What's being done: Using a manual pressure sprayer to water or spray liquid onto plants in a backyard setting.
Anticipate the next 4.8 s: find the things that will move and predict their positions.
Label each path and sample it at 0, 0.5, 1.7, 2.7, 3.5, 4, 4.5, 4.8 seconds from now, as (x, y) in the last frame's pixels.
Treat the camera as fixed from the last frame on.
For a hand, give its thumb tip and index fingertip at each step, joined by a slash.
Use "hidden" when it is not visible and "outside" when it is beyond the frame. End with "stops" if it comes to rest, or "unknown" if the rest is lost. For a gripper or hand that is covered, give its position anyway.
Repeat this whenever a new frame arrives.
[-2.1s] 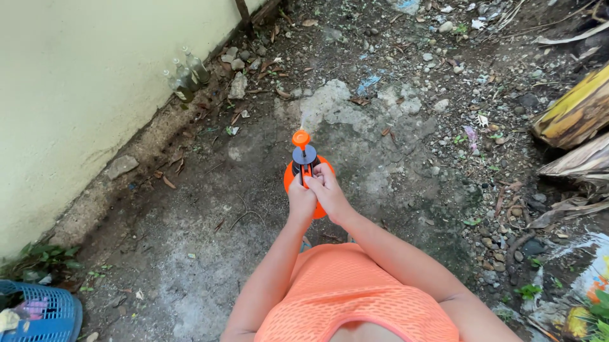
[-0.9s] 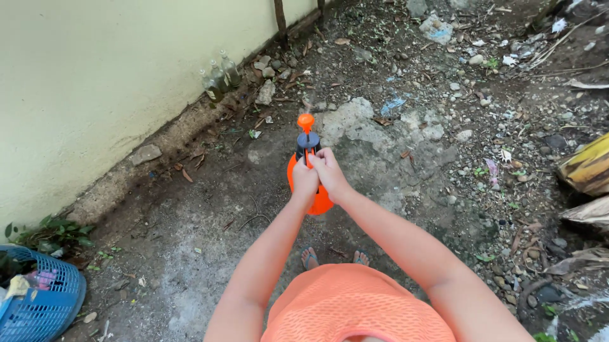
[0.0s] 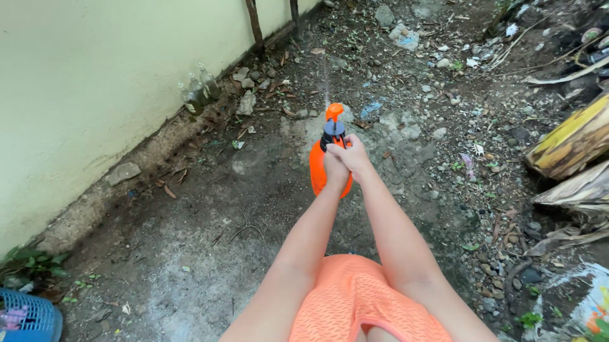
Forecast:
orange pressure sprayer: (332, 145) (343, 147) (322, 161) (299, 203) (297, 229) (301, 249) (287, 246) (310, 239)
left hand: (347, 149)/(348, 150) (359, 152)/(358, 155) (340, 163)/(339, 165) (313, 199)/(318, 201) (309, 225)/(313, 227) (311, 246)/(315, 247) (301, 242)/(304, 243) (315, 238)/(323, 240)
right hand: (327, 148)/(338, 145) (342, 149)/(352, 146) (325, 164)/(334, 160) (301, 207)/(308, 200) (296, 238)/(304, 230) (295, 254)/(306, 248) (285, 253)/(295, 246) (306, 246)/(316, 242)

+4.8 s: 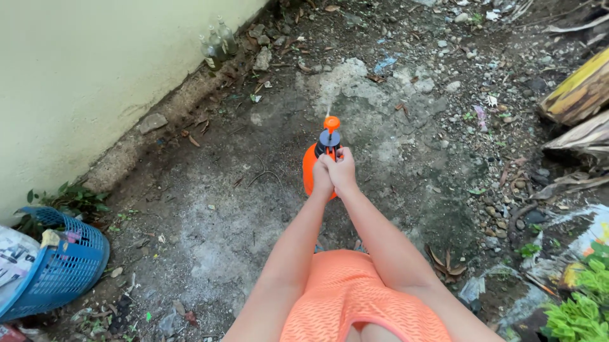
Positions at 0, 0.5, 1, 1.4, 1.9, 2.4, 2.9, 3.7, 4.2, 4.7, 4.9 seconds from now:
orange pressure sprayer: (325, 155) (354, 151) (356, 129) (358, 131) (362, 130) (370, 124) (357, 129) (353, 134) (345, 145) (322, 166) (317, 170)
left hand: (331, 157)/(338, 159) (363, 157)/(367, 157) (366, 137)/(370, 138) (368, 139)/(370, 140) (371, 138)/(374, 138) (374, 132)/(378, 135) (366, 136)/(368, 137) (364, 143)/(363, 143) (356, 152)/(356, 151) (335, 172)/(335, 171) (331, 175)/(329, 175)
right hand: (322, 157)/(332, 155) (351, 153)/(361, 151) (353, 134)/(363, 130) (355, 136)/(366, 132) (359, 135)/(369, 130) (367, 129)/(378, 126) (354, 135)/(365, 131) (348, 139)/(360, 135) (341, 151)/(353, 146) (319, 173)/(330, 167) (314, 178)/(326, 172)

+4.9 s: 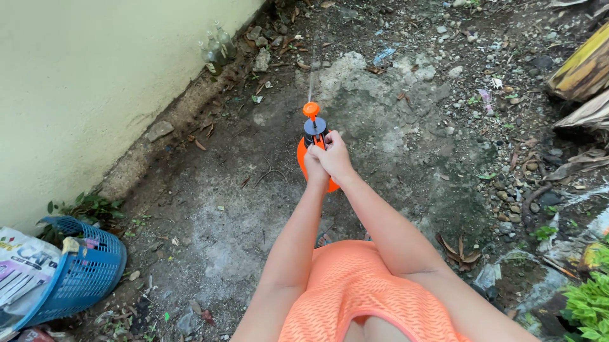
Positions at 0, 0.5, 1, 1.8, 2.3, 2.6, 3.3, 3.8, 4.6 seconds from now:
orange pressure sprayer: (314, 143) (313, 139) (308, 155) (277, 232) (285, 243) (291, 252) (288, 273) (296, 249) (299, 234)
left hand: (329, 147)/(327, 148) (327, 144)/(327, 139) (323, 159)/(322, 158) (287, 229)/(291, 228) (290, 243)/(295, 240) (298, 251)/(302, 249) (291, 269)/(296, 266) (300, 244)/(305, 242) (305, 223)/(309, 220)
right hand: (311, 148)/(322, 142) (308, 148)/(319, 139) (305, 165)/(314, 157) (272, 240)/(279, 231) (280, 253)/(287, 242) (286, 261)/(292, 250) (285, 286)/(289, 273) (293, 259)/(299, 248) (299, 238)/(301, 227)

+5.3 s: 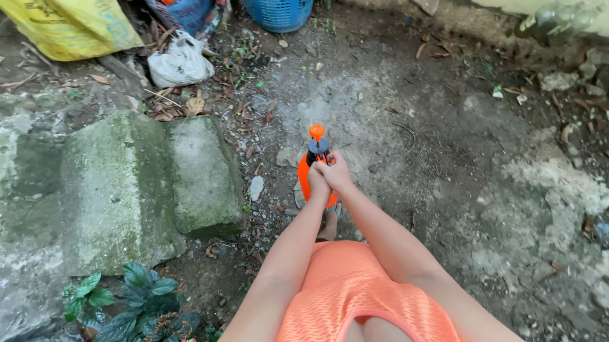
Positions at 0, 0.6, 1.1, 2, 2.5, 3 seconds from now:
orange pressure sprayer: (317, 162) (326, 162) (305, 166) (304, 155) (326, 173) (334, 185)
left hand: (325, 163)/(328, 166) (330, 161)/(338, 161) (311, 162)/(318, 161) (322, 154)/(313, 152) (340, 167)/(336, 171) (346, 174)/(339, 176)
right hand: (316, 164)/(324, 160) (322, 165)/(332, 161) (302, 169)/(312, 163) (288, 132)/(294, 118) (290, 148)/(302, 145) (304, 159)/(316, 159)

